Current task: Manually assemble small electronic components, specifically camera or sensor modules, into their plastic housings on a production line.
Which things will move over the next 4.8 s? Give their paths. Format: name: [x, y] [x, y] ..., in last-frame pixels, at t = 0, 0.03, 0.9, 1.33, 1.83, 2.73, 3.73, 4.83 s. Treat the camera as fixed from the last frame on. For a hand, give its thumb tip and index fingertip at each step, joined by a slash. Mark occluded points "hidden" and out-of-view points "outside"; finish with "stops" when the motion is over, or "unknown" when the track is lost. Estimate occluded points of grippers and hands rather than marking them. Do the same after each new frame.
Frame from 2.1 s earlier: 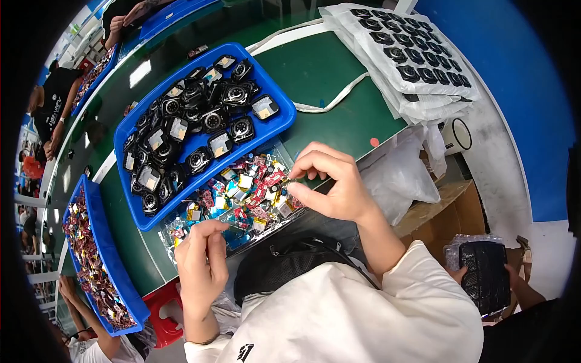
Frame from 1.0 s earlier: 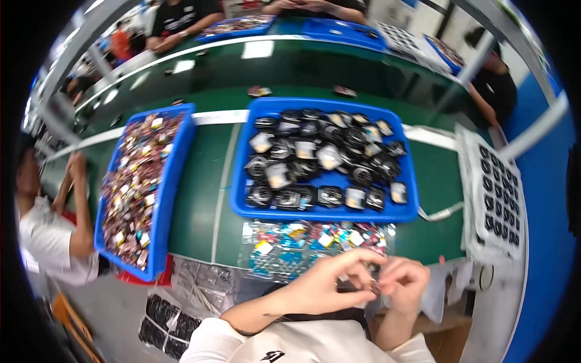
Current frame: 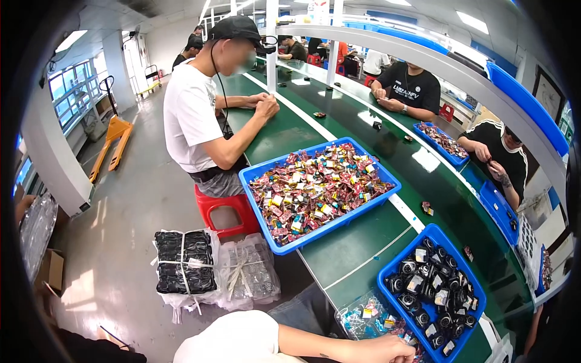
red circuit board with battery: hidden hidden [403, 362] [412, 357] [394, 322] [398, 325] [407, 336] [397, 350]
black watch housing: [436, 340] [436, 340] [436, 340] [436, 340] [430, 328] [416, 339] [407, 338] [405, 346]
left hand: outside outside outside [406, 357]/[406, 356] [396, 330]/[391, 333] [400, 334]/[403, 331] [407, 340]/[408, 337] [392, 345]/[394, 332]
right hand: outside outside outside outside [428, 338]/[435, 329] [423, 344]/[427, 339] [406, 347]/[415, 336] [403, 346]/[413, 344]

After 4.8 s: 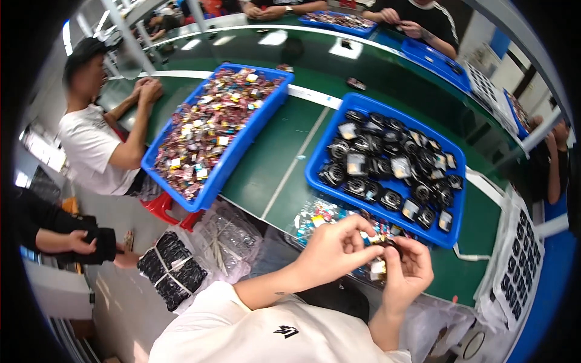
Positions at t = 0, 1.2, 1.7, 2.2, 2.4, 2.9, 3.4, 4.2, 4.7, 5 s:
red circuit board with battery: [378, 260] [467, 232] [436, 133] [438, 125] stops
black watch housing: [389, 249] [471, 222] [439, 131] [438, 123] stops
red circuit board with battery: hidden hidden hidden [359, 225] [358, 226] [376, 279] [369, 289] [385, 271] [381, 270] [376, 268]
left hand: [374, 252]/[369, 236] [301, 194]/[303, 190] [292, 188]/[293, 184] [300, 191]/[301, 187] [299, 194]/[301, 191] [368, 283]/[378, 267] [364, 287]/[365, 276] [373, 272]/[375, 266] [372, 270]/[374, 265] [372, 266]/[374, 262]
right hand: [388, 249]/[399, 241] [476, 223]/[477, 218] [443, 130]/[443, 131] [379, 240]/[386, 235] [369, 235]/[375, 231] [374, 283]/[378, 274] [369, 290]/[372, 282] [390, 273]/[391, 268] [390, 273]/[389, 271] [396, 256]/[396, 256]

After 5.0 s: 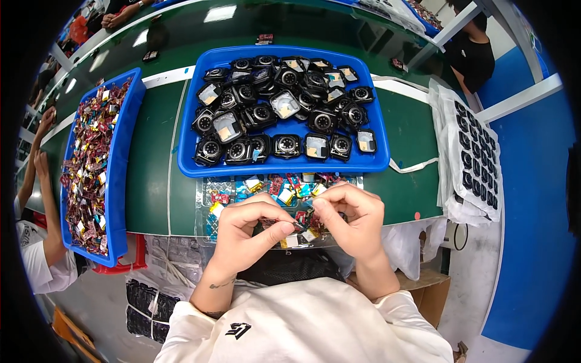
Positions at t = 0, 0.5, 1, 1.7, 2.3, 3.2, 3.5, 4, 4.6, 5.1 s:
red circuit board with battery: [294, 231] [276, 222] [260, 234] [278, 218] [269, 215] [296, 216] [300, 221] [300, 224] [405, 64] [412, 74]
black watch housing: [367, 142] [355, 157] [340, 176] [295, 200] [292, 200] [307, 200] [312, 205] [309, 213] [409, 64] [415, 73]
left hand: [292, 228]/[292, 222] [284, 219]/[282, 214] [273, 230]/[271, 226] [288, 212]/[286, 209] [283, 205]/[283, 204] [289, 213]/[286, 202] [297, 225]/[294, 214] [290, 216]/[277, 203] [300, 234]/[301, 217] [293, 238]/[293, 222]
right hand: [313, 204]/[314, 204] [331, 155]/[330, 145] [323, 192]/[341, 179] [301, 200]/[306, 173] [296, 209]/[295, 181] [314, 196]/[317, 181] [308, 205]/[320, 193] [304, 220]/[315, 203] [408, 60]/[407, 57] [414, 73]/[418, 74]

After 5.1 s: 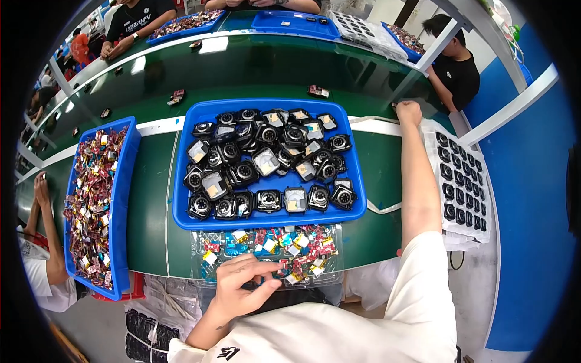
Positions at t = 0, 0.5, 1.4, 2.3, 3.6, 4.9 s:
red circuit board with battery: [395, 106] [368, 127] stops
black watch housing: [398, 104] [369, 124] stops
red circuit board with battery: hidden hidden [286, 265] [283, 271] [290, 276] [261, 271]
left hand: [279, 279]/[278, 266] [265, 263]/[256, 261] [283, 271]/[283, 255] [271, 275]/[269, 268] [282, 272]/[281, 268] [266, 272]/[264, 269]
right hand: [397, 104]/[401, 104] [335, 193]/[335, 184] [292, 264]/[294, 258] [293, 267]/[295, 263] [300, 274]/[297, 272] [293, 199]/[308, 184]

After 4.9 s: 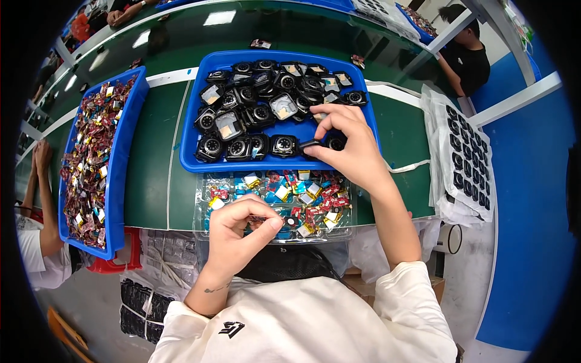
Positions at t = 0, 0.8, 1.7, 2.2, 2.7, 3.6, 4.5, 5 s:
red circuit board with battery: [272, 221] [272, 192] [278, 194] [289, 198] [305, 194] [391, 69] [382, 70] [382, 70]
black watch housing: [311, 148] [303, 183] [298, 186] [309, 187] [311, 186] [396, 68] [385, 68] [385, 68]
left hand: [277, 221]/[275, 218] [283, 187]/[285, 181] [282, 190]/[282, 185] [287, 206]/[285, 194] [291, 202]/[288, 194] [289, 209]/[284, 207] [273, 193]/[275, 178] [291, 204]/[289, 189]
right hand: [308, 148]/[324, 134] [298, 190]/[287, 169] [296, 187]/[284, 173] [304, 190]/[299, 176] [305, 197]/[300, 178] [399, 66]/[399, 73] [297, 196]/[313, 193] [306, 196]/[310, 193]

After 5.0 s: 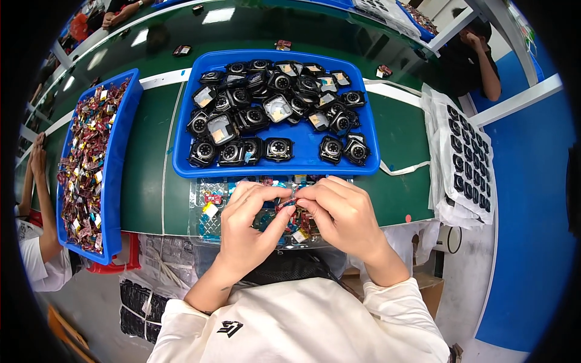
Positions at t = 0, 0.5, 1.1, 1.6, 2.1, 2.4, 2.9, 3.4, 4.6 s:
red circuit board with battery: [290, 200] [290, 206] [316, 203] [293, 203] [282, 208] [275, 211] [273, 213] [263, 199] [258, 195]
black watch housing: [278, 149] [278, 149] [278, 149] [278, 149] [278, 149] [278, 149] [278, 149] [278, 149] [303, 167]
left hand: [287, 210]/[285, 194] [288, 211]/[277, 186] [268, 197]/[268, 193] [290, 206]/[285, 199] [292, 207]/[290, 201] [294, 209]/[291, 204] [291, 210]/[291, 207] [266, 200]/[266, 196] [274, 196]/[272, 192]
right hand: [302, 202]/[307, 198] [298, 209]/[300, 206] [309, 200]/[315, 194] [296, 211]/[303, 191] [310, 199]/[307, 193] [306, 211]/[304, 213] [306, 206]/[304, 210] [320, 179]/[328, 178] [298, 166]/[294, 142]

